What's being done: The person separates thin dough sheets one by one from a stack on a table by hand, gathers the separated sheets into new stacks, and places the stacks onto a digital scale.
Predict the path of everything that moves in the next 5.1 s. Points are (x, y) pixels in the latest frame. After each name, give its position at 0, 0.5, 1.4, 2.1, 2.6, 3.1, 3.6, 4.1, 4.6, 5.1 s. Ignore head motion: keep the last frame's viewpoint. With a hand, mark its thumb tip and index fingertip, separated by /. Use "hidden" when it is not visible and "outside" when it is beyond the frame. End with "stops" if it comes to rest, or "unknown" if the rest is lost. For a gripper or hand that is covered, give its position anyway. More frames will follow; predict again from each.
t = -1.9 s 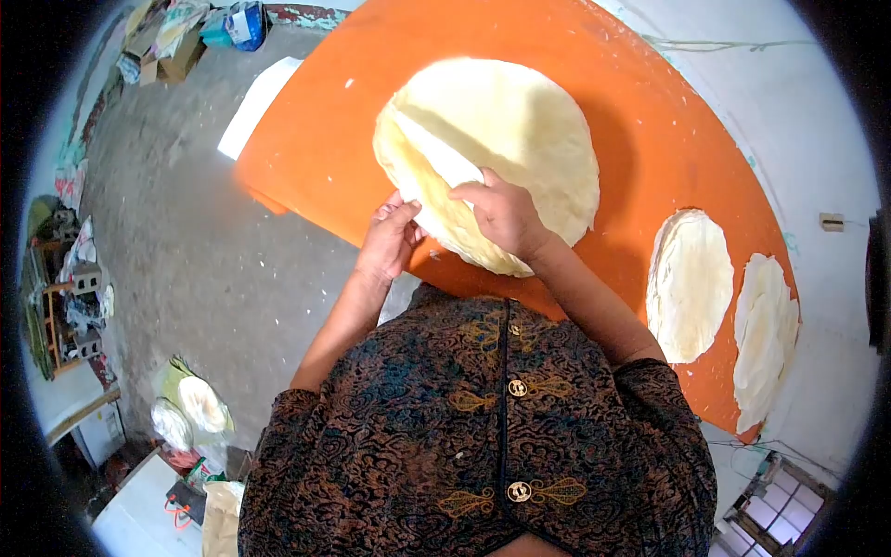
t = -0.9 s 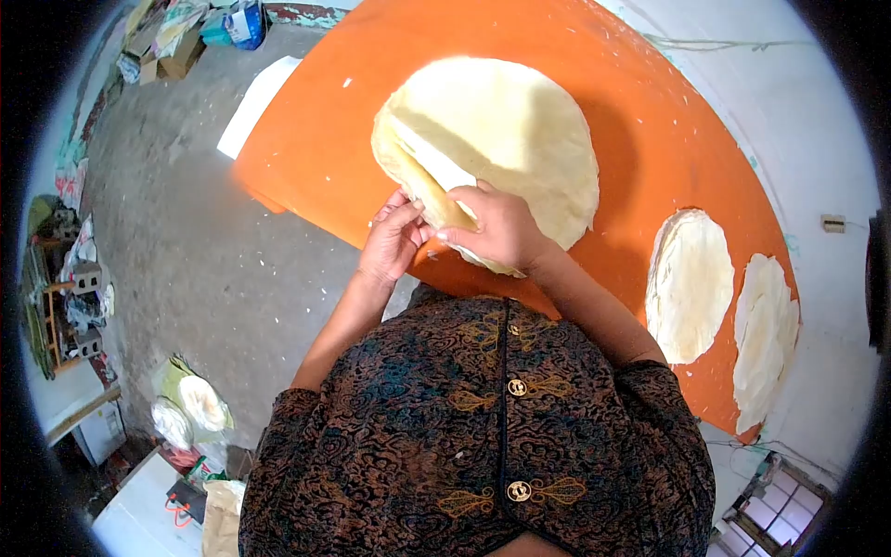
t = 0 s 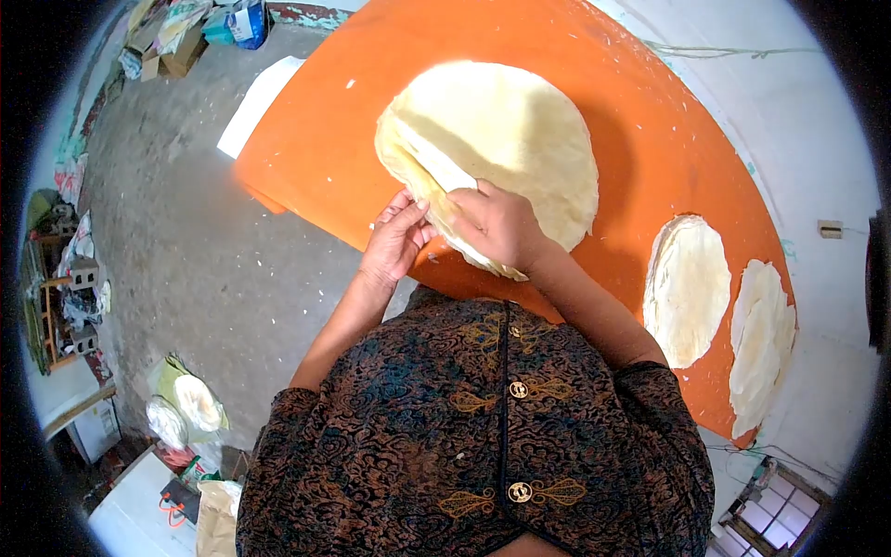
thick stack of round dough sheets: (487, 163) (487, 163) (486, 165) (502, 172) (499, 180) (502, 197) (509, 199) (514, 202) (508, 201) (506, 199)
single thin dough sheet: hidden hidden hidden hidden hidden (692, 301) (694, 298) (692, 304) (692, 298) (742, 298)
left hand: (422, 199)/(430, 182) (423, 203)/(428, 187) (433, 214)/(436, 205) (426, 213)/(437, 214) (435, 227)/(437, 224) (451, 259)/(447, 253) (455, 260)/(454, 256) (460, 261)/(461, 260) (461, 263)/(463, 259) (428, 235)/(435, 228)
right hand: (455, 223)/(459, 202) (460, 220)/(462, 210) (478, 210)/(469, 171) (485, 266)/(491, 238) (628, 318)/(643, 307) (658, 326)/(668, 314) (675, 310)/(672, 305) (659, 310)/(667, 303) (669, 305)/(673, 295) (775, 296)/(771, 292)

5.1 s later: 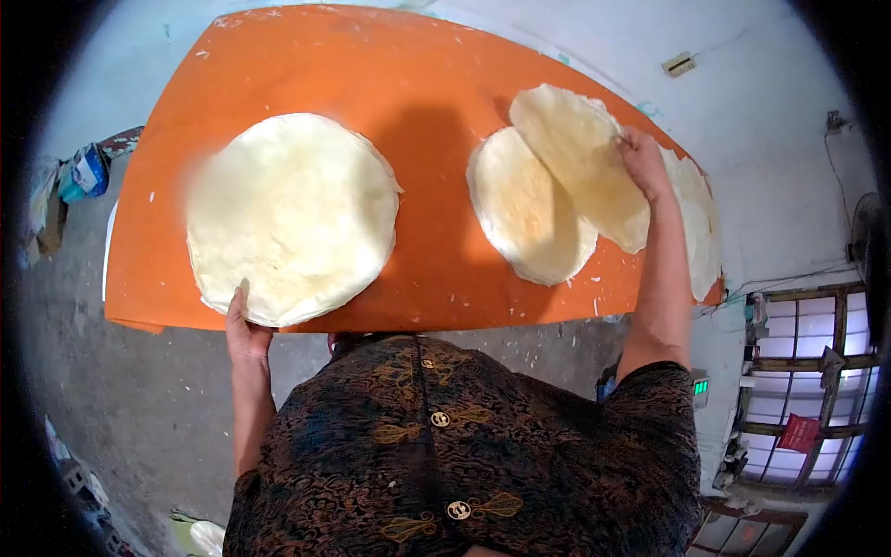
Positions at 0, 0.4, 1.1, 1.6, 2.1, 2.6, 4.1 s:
thick stack of round dough sheets: (291, 219) (285, 219) (267, 261) (287, 226) (272, 218) (239, 173) (416, 278)
single thin dough sheet: (582, 164) (487, 37) (210, 180) (284, 219) (271, 216) hidden hidden
left hand: (239, 286)/(249, 277) (245, 287)/(255, 280) (243, 287)/(254, 280) (217, 294)/(241, 273) (236, 280)/(254, 270) (250, 278)/(290, 273) (331, 289)/(339, 265)
right hand: (618, 138)/(612, 139) outside (319, 86)/(321, 85) (378, 191)/(378, 181) (295, 324)/(276, 270) (297, 194)/(292, 176) (508, 291)/(481, 280)

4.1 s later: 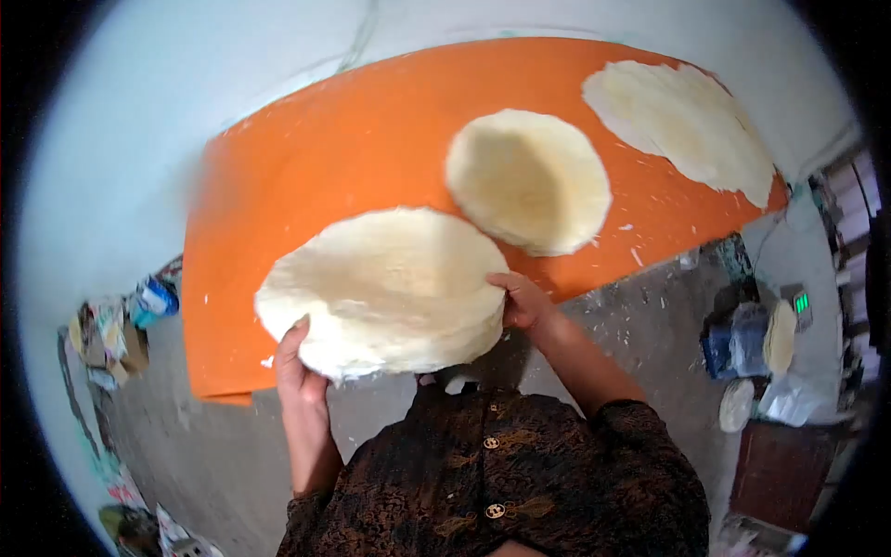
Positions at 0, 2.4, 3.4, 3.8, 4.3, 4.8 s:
thick stack of round dough sheets: (383, 292) (818, 336) (821, 331) (774, 336) stops
left hand: (302, 320)/(314, 302) (818, 311)/(817, 311) (825, 302)/(823, 302) (766, 311)/(760, 310) (774, 305)/(770, 306) (766, 288)/(759, 296)
right hand: (490, 275)/(467, 274) (822, 373)/(816, 373) (829, 363)/(826, 363) (772, 368)/(769, 370) (775, 369)/(772, 371) (777, 379)/(769, 382)

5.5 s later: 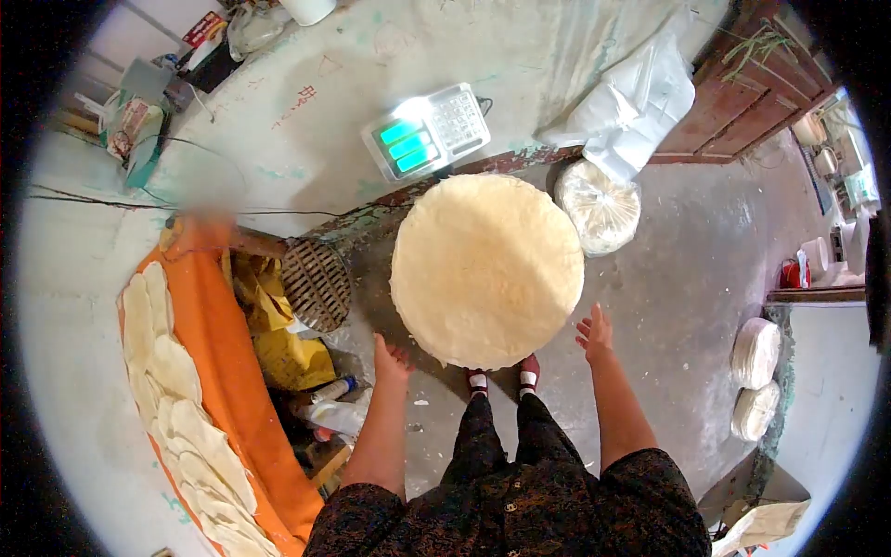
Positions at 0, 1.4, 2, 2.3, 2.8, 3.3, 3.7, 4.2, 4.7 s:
left hand: (376, 332)/(397, 341) (430, 473)/(450, 477) (458, 529)/(479, 523) (478, 553)/(497, 543) outside outside outside outside outside
right hand: (596, 303)/(592, 309) (598, 383)/(598, 381) (566, 400)/(577, 401) (559, 417)/(566, 412) (501, 522)/(508, 512) outside outside outside outside

